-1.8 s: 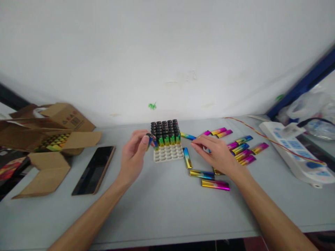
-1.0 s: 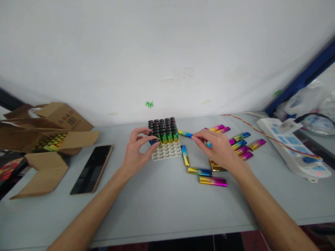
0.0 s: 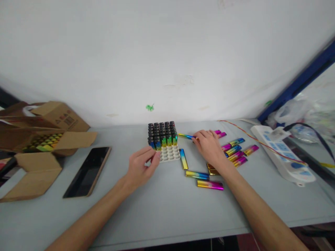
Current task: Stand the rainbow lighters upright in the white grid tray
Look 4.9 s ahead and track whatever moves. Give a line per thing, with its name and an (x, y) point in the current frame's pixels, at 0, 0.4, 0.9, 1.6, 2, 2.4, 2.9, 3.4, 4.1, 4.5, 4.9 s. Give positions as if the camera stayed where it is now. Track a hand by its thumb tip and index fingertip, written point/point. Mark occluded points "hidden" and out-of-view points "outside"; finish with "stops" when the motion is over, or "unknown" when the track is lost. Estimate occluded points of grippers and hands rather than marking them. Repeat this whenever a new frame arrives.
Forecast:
blue-gold rainbow lighter: (186, 137) (171, 158) (168, 163) (155, 157) (155, 152) (155, 145) (164, 143) stops
blue-gold rainbow lighter: (184, 159) (184, 159) (184, 159) (184, 159) (184, 159) (184, 159) (184, 159) (184, 159) (189, 145) (171, 157) (158, 153)
left hand: (159, 153)/(157, 164) (163, 150)/(173, 163) (171, 158)/(174, 159) (164, 153)/(157, 163) (165, 150)/(160, 158) (156, 140)/(156, 139) (164, 144)/(165, 140) (162, 146)/(163, 136) (172, 159)/(171, 166) (170, 156)/(174, 156) (159, 144)/(162, 158)
right hand: (194, 138)/(194, 138) (185, 155)/(182, 154) (190, 146)/(185, 144) (189, 147)/(185, 147) (189, 147)/(185, 148) (191, 144)/(186, 142) (200, 137)/(194, 137) (203, 138)/(199, 134) (187, 148)/(189, 146) (171, 167)/(179, 165) (193, 142)/(194, 147)

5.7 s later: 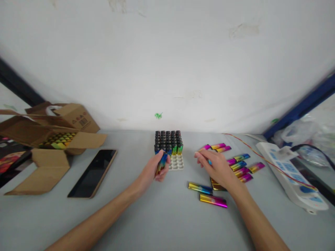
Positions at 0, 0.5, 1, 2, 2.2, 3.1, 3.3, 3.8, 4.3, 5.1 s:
blue-gold rainbow lighter: (162, 162) (175, 149) (174, 152) stops
blue-gold rainbow lighter: (210, 162) (210, 162) (210, 162) (210, 162) (210, 158) (177, 170) (175, 167) (163, 162) stops
left hand: (166, 151)/(167, 163) (179, 146)/(178, 143) (177, 152)/(177, 150) (169, 158)/(174, 156) (171, 162)/(175, 165) (183, 175)/(180, 175) (181, 171)/(179, 169) (172, 156)/(165, 170) (173, 159)/(165, 171) (172, 161)/(164, 169)
right hand: (196, 155)/(198, 164) (199, 153)/(200, 162) (203, 150)/(203, 159) (213, 154)/(217, 156) (206, 161)/(214, 163) (191, 159)/(189, 157) (192, 158)/(191, 158) (194, 156)/(195, 162) (194, 157)/(197, 164) (194, 157)/(197, 164)

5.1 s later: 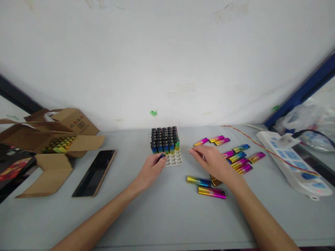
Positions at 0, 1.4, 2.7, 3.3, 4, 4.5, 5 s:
blue-gold rainbow lighter: (161, 158) (175, 147) stops
blue-gold rainbow lighter: hidden hidden (215, 156) (177, 161) (168, 160) (166, 161) (158, 155)
left hand: (168, 157)/(161, 165) (183, 147)/(180, 145) (176, 165)/(180, 164) (179, 164)/(179, 161) (175, 158)/(168, 169) (172, 161)/(168, 170) unknown
right hand: (190, 152)/(194, 158) (202, 143)/(203, 150) (221, 159)/(216, 156) (192, 139)/(192, 137) (206, 140)/(204, 138) (202, 142)/(201, 140) (203, 141)/(201, 140)

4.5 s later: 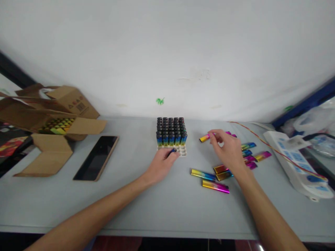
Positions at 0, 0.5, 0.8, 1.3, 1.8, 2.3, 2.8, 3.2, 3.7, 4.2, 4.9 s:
blue-gold rainbow lighter: (172, 152) (164, 145) (159, 140) (160, 142) stops
blue-gold rainbow lighter: (225, 175) (225, 175) (225, 175) (225, 175) (225, 175) (225, 175) (222, 164) (188, 165) (174, 153) (169, 153) (168, 144)
right hand: (210, 135)/(208, 134) (211, 135)/(208, 134) (211, 135)/(208, 135) (211, 136)/(208, 135) (220, 132)/(217, 131) (236, 159)/(233, 155) (231, 169)/(224, 166) (192, 153)/(193, 149) (209, 139)/(207, 133) (207, 140)/(204, 135) (208, 139)/(204, 140)

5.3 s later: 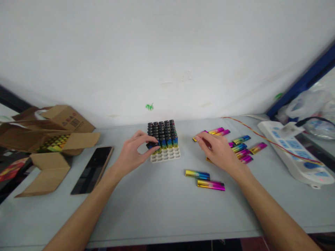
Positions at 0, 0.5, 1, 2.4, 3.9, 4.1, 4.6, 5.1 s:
blue-gold rainbow lighter: (197, 174) (197, 174) (197, 174) (165, 155) (162, 144) (163, 146) (163, 145) (164, 144)
left hand: (158, 146)/(158, 143) (158, 147)/(158, 143) (171, 163)/(173, 166) (173, 154)/(168, 168) (165, 145)/(165, 140) (165, 145)/(164, 142) (165, 145)/(163, 142) (163, 145)/(166, 141)
right hand: (197, 139)/(196, 142) (204, 134)/(202, 136) (198, 177)/(198, 171) (191, 146)/(189, 148) (194, 144)/(192, 146) (198, 140)/(196, 143) (239, 120)/(237, 123) (252, 136)/(248, 134)

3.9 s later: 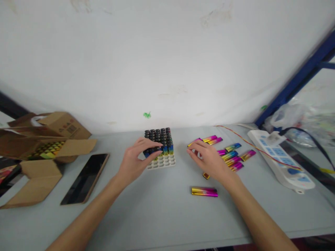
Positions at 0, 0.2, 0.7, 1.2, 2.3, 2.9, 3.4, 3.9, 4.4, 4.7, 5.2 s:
blue-gold rainbow lighter: (230, 155) (230, 155) (230, 155) (230, 155) (175, 167) (165, 164) (156, 161) (157, 160) (154, 147) (163, 149) (165, 150)
left hand: (161, 152)/(161, 148) (161, 153)/(160, 149) (161, 153)/(160, 150) (160, 152)/(162, 148) (177, 173)/(178, 180) (169, 167)/(169, 167) (164, 159)/(156, 169) (164, 157)/(160, 165) (161, 142)/(157, 146) (172, 148)/(168, 146) (171, 152)/(166, 148)
right hand: (189, 151)/(187, 154) (192, 148)/(190, 150) (229, 129)/(228, 132) (242, 144)/(239, 142) (174, 167)/(178, 161) (196, 141)/(196, 145) (198, 140)/(200, 146) (197, 141)/(198, 147) (200, 140)/(200, 146) (221, 138)/(217, 138) (227, 148)/(225, 147)

